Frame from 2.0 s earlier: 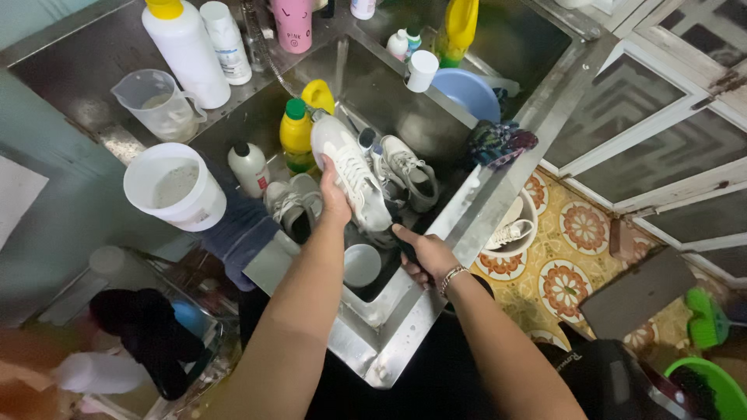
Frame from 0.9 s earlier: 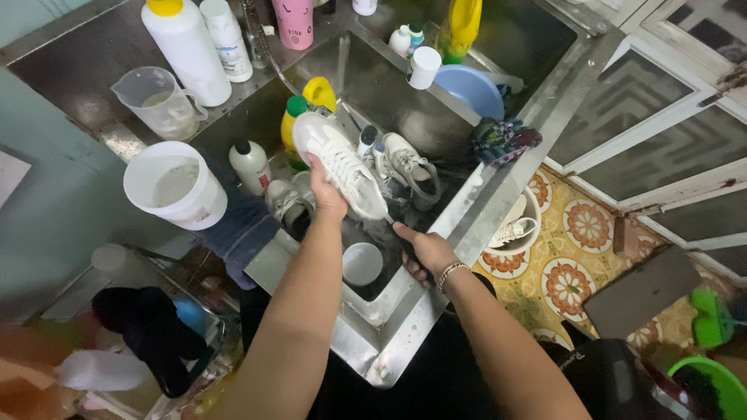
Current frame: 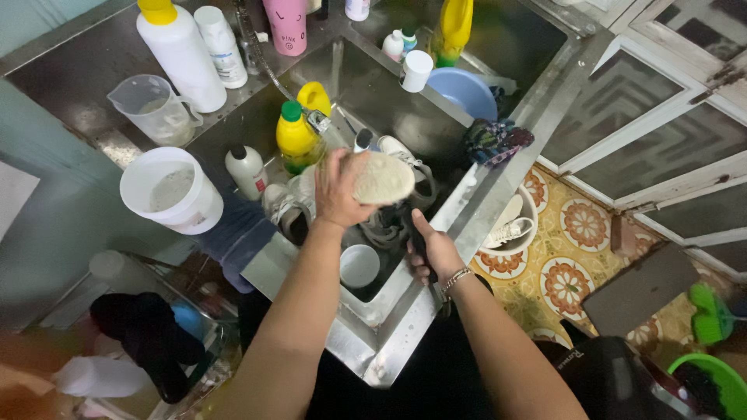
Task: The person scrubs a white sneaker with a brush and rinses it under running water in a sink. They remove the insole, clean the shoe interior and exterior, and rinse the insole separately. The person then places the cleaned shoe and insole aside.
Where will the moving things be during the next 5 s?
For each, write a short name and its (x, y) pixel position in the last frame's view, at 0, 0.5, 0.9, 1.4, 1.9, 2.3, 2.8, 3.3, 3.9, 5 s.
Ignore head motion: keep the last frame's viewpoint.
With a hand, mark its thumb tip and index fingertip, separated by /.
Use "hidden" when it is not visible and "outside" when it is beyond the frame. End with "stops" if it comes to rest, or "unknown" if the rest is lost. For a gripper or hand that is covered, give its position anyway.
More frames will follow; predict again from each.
white sneaker with grey stripes: (371, 178) (344, 171) (346, 173) (330, 171) (377, 193) (326, 202) (334, 220) (347, 226) (325, 302) (335, 293)
black spray nozzle: (416, 238) (406, 245) (404, 245) (405, 245) (528, 258) (490, 300) (484, 267) stops
left hand: (378, 200)/(363, 156) (316, 162)/(335, 152) (317, 164)/(336, 155) (299, 169)/(321, 153) (379, 208)/(360, 166) (279, 211)/(307, 175) (344, 227)/(312, 205) (380, 239)/(381, 231) (376, 311)/(368, 295) (346, 241)/(345, 244)
right hand: (417, 209)/(414, 249) (398, 223)/(410, 258) (394, 224)/(408, 258) (399, 221)/(407, 254) (511, 242)/(516, 249) (500, 284)/(495, 288) (394, 233)/(392, 204) (402, 227)/(408, 208) (390, 292)/(387, 269) (376, 173)/(378, 167)

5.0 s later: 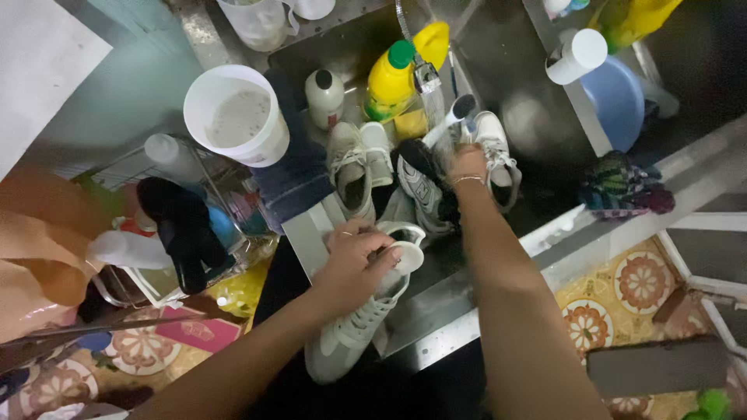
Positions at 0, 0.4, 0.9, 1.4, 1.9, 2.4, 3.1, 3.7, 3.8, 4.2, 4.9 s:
white sneaker with grey stripes: (364, 307) (366, 316) (366, 314) (373, 297) (378, 303) (376, 319) (379, 325) stops
white scrub brush: (465, 140) (487, 161) (383, 114) (387, 95) (391, 77) (429, 258) (442, 262) (441, 263) (420, 276) (441, 262) (467, 255)
left hand: (398, 255)/(395, 255) (388, 254)/(390, 233) (383, 273)/(407, 258) (393, 269)/(401, 247) (393, 268)/(408, 251) (404, 264)/(417, 240) (401, 267)/(416, 256) (400, 271)/(414, 262) (401, 275)/(419, 264) (404, 279)/(421, 268) (395, 273)/(402, 249)
right hand: (452, 156)/(457, 150) (492, 195)/(496, 164) (382, 150)/(403, 110) (247, 115)/(247, 101) (409, 122)/(404, 65) (427, 278)/(437, 256) (426, 277)/(442, 253) (428, 281)/(442, 259) (423, 291)/(436, 263) (428, 279)/(444, 256) (462, 271)/(477, 250)

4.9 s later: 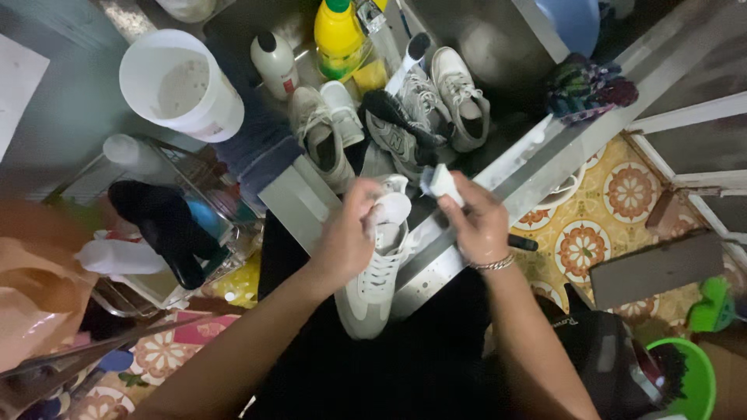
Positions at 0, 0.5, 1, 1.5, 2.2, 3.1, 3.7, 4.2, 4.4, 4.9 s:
white scrub brush: (445, 186) (419, 203) (422, 198) (419, 200) (417, 205) (456, 187) (423, 208) (411, 216) (398, 223) (393, 236)
left hand: (376, 215)/(379, 190) (390, 219)/(409, 195) (383, 224)/(400, 192) (380, 221)/(398, 189) (385, 225)/(402, 191) (383, 219)/(390, 189) (380, 207)/(377, 206) (384, 201)/(387, 206) (377, 204)/(384, 202) (382, 200)/(387, 204)
right hand: (442, 200)/(452, 177) (416, 219)/(428, 199) (413, 217)/(424, 192) (410, 216)/(422, 197) (406, 218)/(417, 197) (450, 199)/(466, 178) (410, 225)/(419, 203) (409, 230)/(408, 204) (409, 236)/(413, 213) (409, 241)/(406, 212)

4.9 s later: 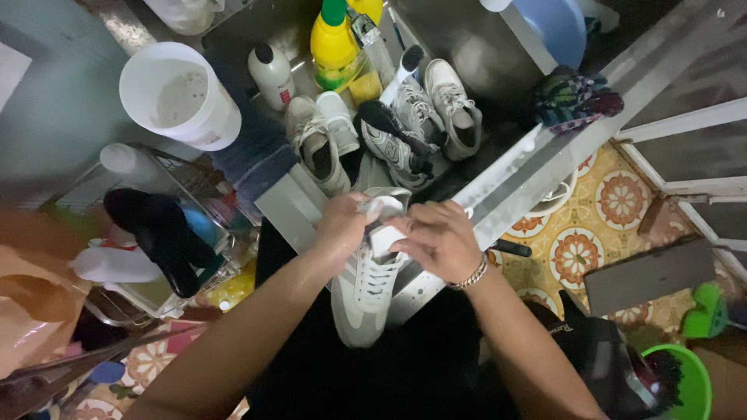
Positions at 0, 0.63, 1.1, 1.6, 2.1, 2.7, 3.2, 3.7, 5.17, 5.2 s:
white sneaker with grey stripes: (370, 272) (369, 275) (373, 274) (368, 276) (369, 275) (368, 276) (368, 275) (379, 271) (394, 142) (393, 141)
black spray nozzle: (510, 247) (510, 247) (510, 247) (510, 247) (510, 247) (510, 247) (510, 247) (519, 254) (445, 229) (446, 228)
white scrub brush: (389, 239) (415, 209) (411, 210) (411, 211) (411, 211) (406, 220) (431, 166) (366, 183) stops
left hand: (378, 205)/(383, 209) (373, 214)/(378, 210) (374, 223)/(386, 211) (374, 229)/(386, 220) (376, 229)/(390, 218) (369, 226)/(387, 214) (373, 226)/(383, 214) (382, 242)/(394, 223) (366, 142)/(366, 132) (366, 143)/(366, 132)
right hand: (405, 244)/(401, 216) (404, 231)/(409, 205) (407, 229)/(412, 198) (404, 226)/(413, 201) (405, 227)/(413, 200) (409, 233)/(417, 208) (475, 188)/(497, 159) (517, 238)/(508, 238) (462, 223)/(437, 231) (462, 223)/(437, 231)

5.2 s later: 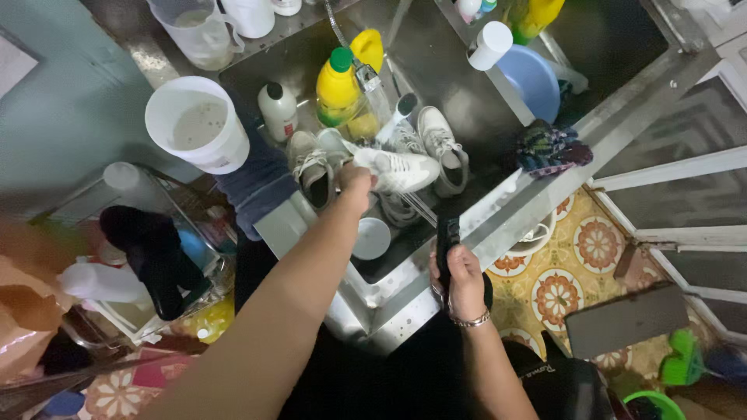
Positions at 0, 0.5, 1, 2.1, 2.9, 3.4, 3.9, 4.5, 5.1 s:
white sneaker with grey stripes: (391, 170) (393, 171) (393, 171) (388, 173) (392, 180) (405, 172) (416, 138) (410, 128) (418, 135)
black spray nozzle: (447, 247) (452, 242) (460, 239) (463, 227) (470, 228) (465, 238) (470, 248) (459, 235) (458, 247)
left hand: (365, 171)/(366, 161) (359, 159)/(369, 162) (375, 173)/(372, 163) (359, 180)/(351, 161) (374, 183)/(366, 181) (380, 178)/(378, 155) (404, 189)/(422, 160) (402, 173)/(402, 142) (398, 175)/(390, 135)
right hand: (458, 247)/(433, 254) (464, 249)/(439, 256) (473, 247)/(444, 257) (477, 249)/(445, 260) (481, 245)/(448, 257) (473, 245)/(441, 257) (469, 240)/(440, 254) (451, 229)/(433, 245) (446, 222)/(428, 248)

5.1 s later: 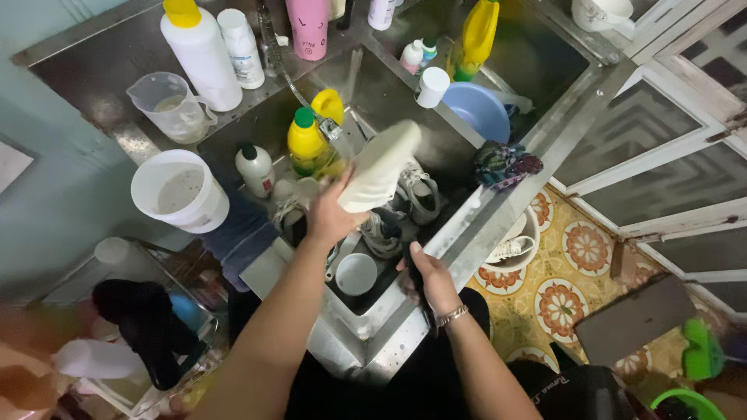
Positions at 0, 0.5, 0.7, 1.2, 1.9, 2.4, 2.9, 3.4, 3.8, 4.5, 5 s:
white sneaker with grey stripes: (378, 169) (359, 162) (357, 160) (362, 162) (363, 163) (365, 164) (365, 166) (367, 164) (366, 163) (364, 162) (385, 176)
black spray nozzle: (412, 259) (390, 259) (391, 257) (393, 253) (392, 254) (392, 252) (393, 247) (393, 245) (394, 245) (393, 246) (410, 247)
right hand: (415, 243)/(404, 271) (385, 235)/(387, 270) (388, 234)/(389, 266) (389, 230)/(391, 263) (386, 230)/(390, 264) (386, 230)/(389, 264) (390, 229)/(390, 264) (391, 228)/(390, 262) (392, 227)/(391, 261) (392, 227)/(391, 262) (423, 240)/(400, 250)

